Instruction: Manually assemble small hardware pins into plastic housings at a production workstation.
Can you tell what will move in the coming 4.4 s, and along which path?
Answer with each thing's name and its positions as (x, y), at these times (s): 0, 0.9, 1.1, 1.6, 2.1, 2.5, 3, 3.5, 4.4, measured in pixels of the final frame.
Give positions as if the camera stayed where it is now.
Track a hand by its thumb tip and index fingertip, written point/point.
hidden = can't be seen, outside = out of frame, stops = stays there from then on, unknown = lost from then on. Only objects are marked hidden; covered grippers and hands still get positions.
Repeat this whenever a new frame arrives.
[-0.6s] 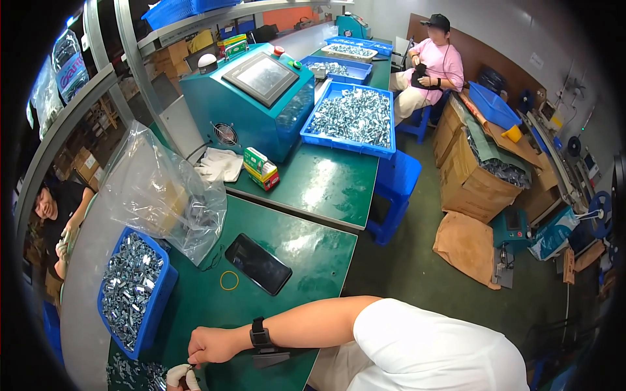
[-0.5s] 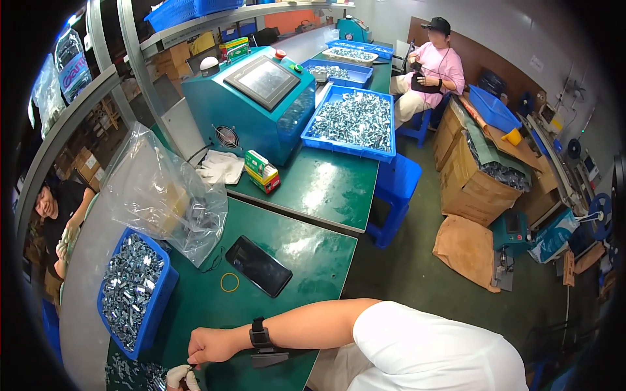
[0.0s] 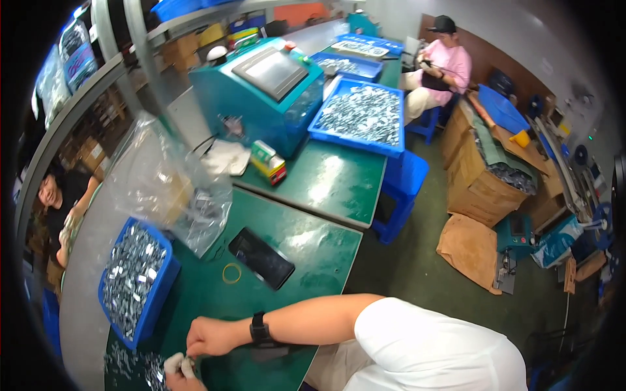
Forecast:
small metal pin: (189, 357) (189, 347) (190, 349) (185, 338) (184, 344) (186, 347) (188, 351) stops
small silvery housing: hidden hidden hidden (162, 366) (172, 355) (184, 353) stops
left hand: (183, 359)/(180, 354) (146, 258)/(145, 251) (151, 256)/(151, 249) (164, 356)/(160, 350) (179, 357)/(172, 348) (176, 353)/(175, 348) (181, 354)/(184, 354) (186, 357)/(181, 352) (191, 356)/(184, 351)
right hand: (192, 352)/(198, 354) (195, 343)/(197, 346) (194, 345)/(195, 347) (191, 335)/(193, 340) (191, 343)/(192, 342) (195, 347)/(192, 346) (195, 352)/(193, 350) stops

